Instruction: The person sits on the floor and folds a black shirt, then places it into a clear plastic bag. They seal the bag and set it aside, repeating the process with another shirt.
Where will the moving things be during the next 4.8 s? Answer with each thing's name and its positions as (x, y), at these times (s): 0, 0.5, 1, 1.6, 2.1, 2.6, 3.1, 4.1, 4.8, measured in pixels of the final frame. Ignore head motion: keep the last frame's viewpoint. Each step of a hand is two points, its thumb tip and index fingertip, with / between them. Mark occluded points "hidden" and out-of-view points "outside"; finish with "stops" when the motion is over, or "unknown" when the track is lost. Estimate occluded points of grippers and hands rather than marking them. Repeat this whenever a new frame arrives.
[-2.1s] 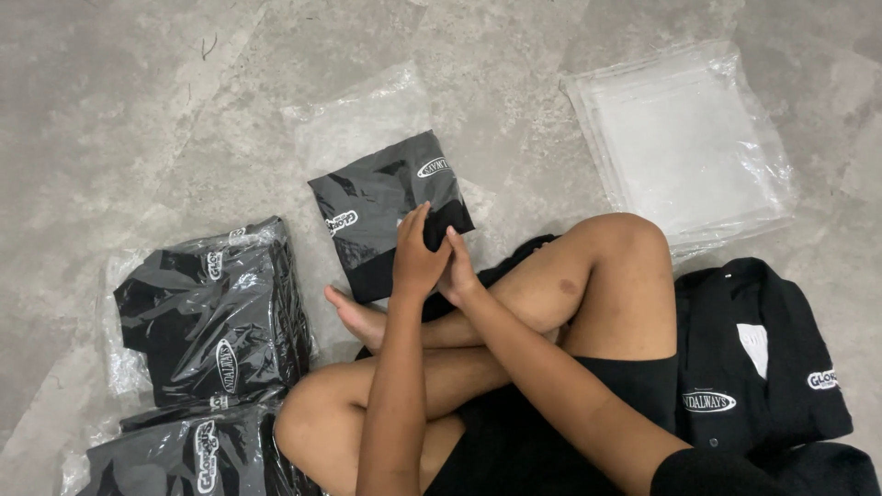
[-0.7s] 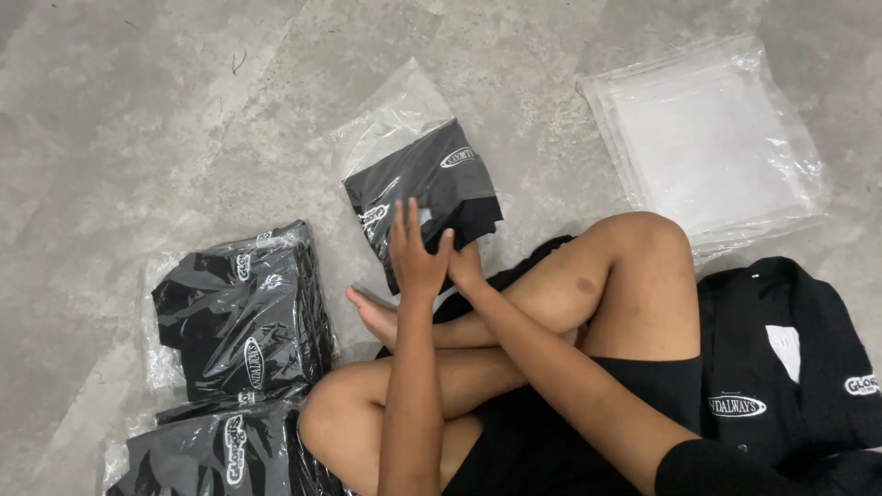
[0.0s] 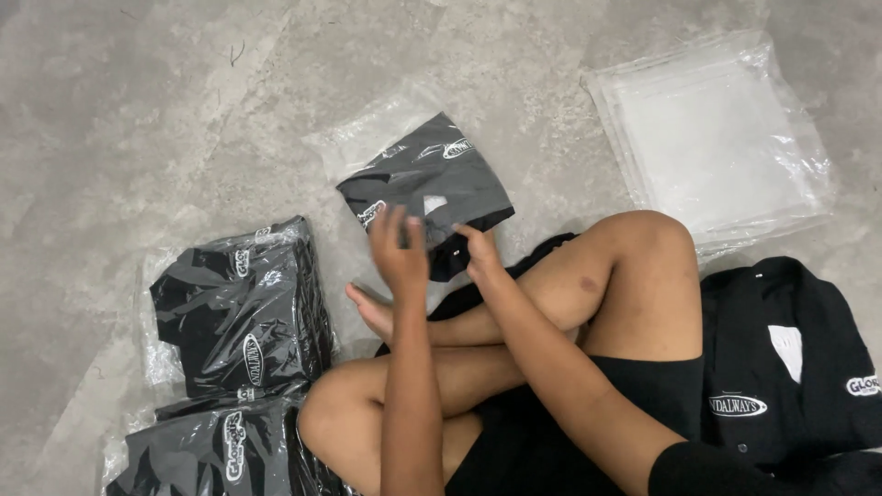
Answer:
folded black shirt with white logos: (426, 192) (431, 187) (430, 189) (414, 197) (427, 186) (440, 173) (446, 181) (456, 163) (443, 177)
clear plastic bag: (408, 164) (417, 162) (423, 169) (411, 190) (423, 179) (439, 170) (444, 177) (456, 166) (444, 181)
left hand: (413, 218)/(402, 207) (392, 232)/(391, 245) (411, 225)/(371, 214) (488, 246)/(464, 213) (382, 229)/(379, 234) (404, 231)/(407, 238) (487, 245)/(449, 195) (412, 220)/(423, 236) (463, 227)/(433, 195)
right hand: (450, 218)/(459, 206) (459, 210)/(447, 214) (457, 214)/(456, 215) (457, 212)/(448, 213) (442, 211)/(427, 225) (445, 216)/(438, 216) (445, 204)/(468, 208) (458, 206)/(448, 207) (445, 219)/(463, 208)

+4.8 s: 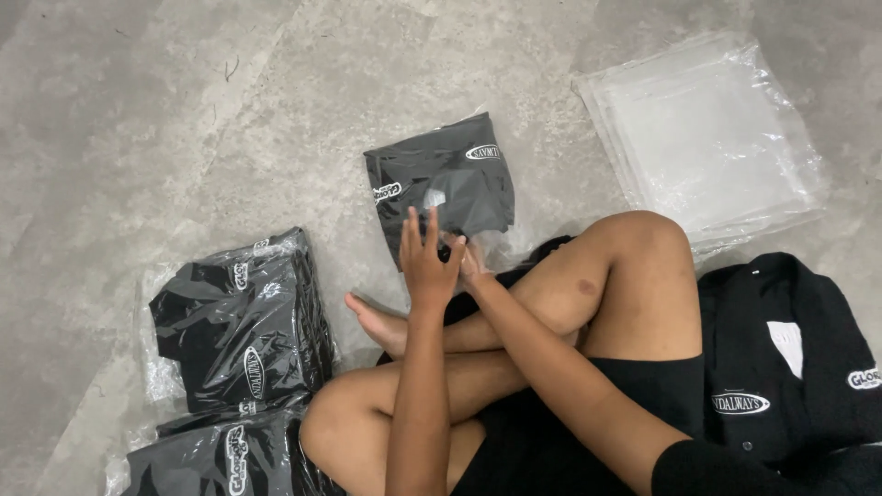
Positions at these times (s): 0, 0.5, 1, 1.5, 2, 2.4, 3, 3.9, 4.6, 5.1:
folded black shirt with white logos: (440, 186) (442, 183) (443, 182) (447, 192) (447, 181) (460, 176) (505, 169) (450, 183) stops
clear plastic bag: (441, 190) (445, 188) (446, 187) (450, 198) (450, 187) (463, 182) (505, 174) (452, 189) stops
left hand: (461, 236)/(430, 205) (403, 245)/(377, 244) (400, 255)/(399, 254) (441, 255)/(400, 233) (442, 248)/(401, 245) (421, 247)/(411, 247) (419, 242)/(414, 243) (475, 260)/(469, 242) (483, 261)/(482, 248) (497, 277)/(483, 249)
right hand: (443, 228)/(460, 216) (513, 200)/(491, 204) (495, 261)/(492, 249) (492, 212)/(492, 175) (510, 189)/(531, 159) (509, 179)/(507, 162) (462, 238)/(459, 209) (513, 252)/(494, 221) (508, 270)/(505, 257) (505, 263)/(504, 253)

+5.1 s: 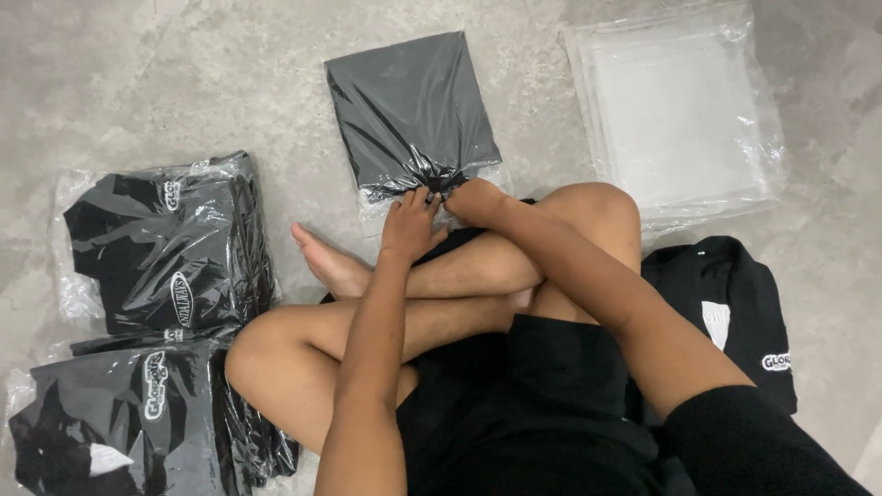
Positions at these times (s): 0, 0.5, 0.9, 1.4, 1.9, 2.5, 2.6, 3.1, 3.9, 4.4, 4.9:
left hand: (448, 228)/(438, 198) (439, 217)/(436, 198) (434, 211)/(435, 198) (434, 201)/(431, 203) (411, 209)/(409, 209) (375, 204)/(377, 203) (377, 204)/(380, 201) (374, 207)/(364, 196) (441, 216)/(441, 191) (396, 203)/(393, 200) (408, 205)/(395, 195)
right hand: (460, 216)/(460, 205) (458, 212)/(459, 205) (451, 200)/(450, 189) (466, 190)/(471, 188) (462, 185)/(468, 188) (471, 178)/(482, 181) (472, 178)/(484, 181) (466, 177)/(486, 178) (468, 183)/(464, 184) (476, 176)/(475, 172) (475, 181)/(473, 166)

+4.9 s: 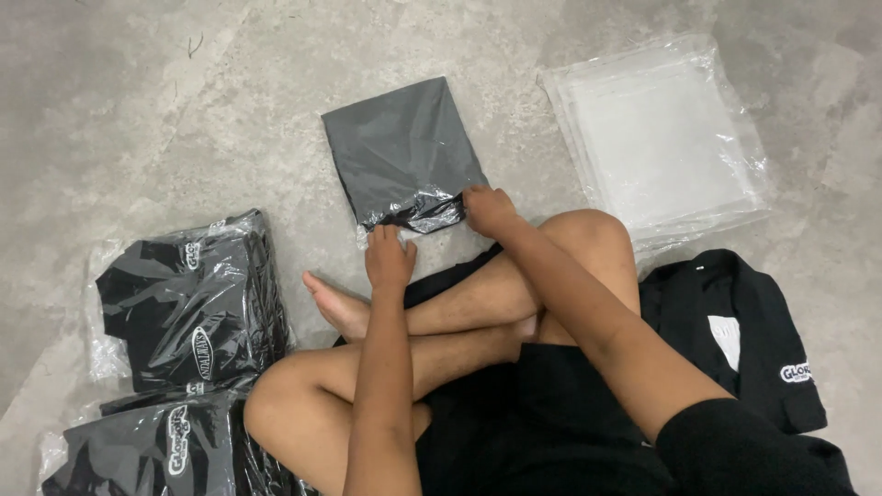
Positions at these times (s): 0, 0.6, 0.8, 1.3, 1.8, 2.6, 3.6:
folded black shirt with white logos: (404, 156) (404, 151) (406, 155) (408, 159) (408, 156) (412, 164) (415, 181)
clear plastic bag: (405, 160) (405, 155) (407, 159) (409, 162) (408, 158) (412, 164) (418, 181)
left hand: (409, 244)/(396, 235) (423, 245)/(417, 228) (426, 243)/(419, 224) (413, 236)/(410, 227) (399, 235)/(392, 228) (314, 242)/(321, 228) (410, 250)/(400, 277)
right hand: (471, 215)/(468, 201) (452, 215)/(449, 211) (447, 214)/(446, 208) (446, 224)/(442, 215) (453, 213)/(451, 199) (449, 189)/(441, 186) (481, 166)/(508, 132)

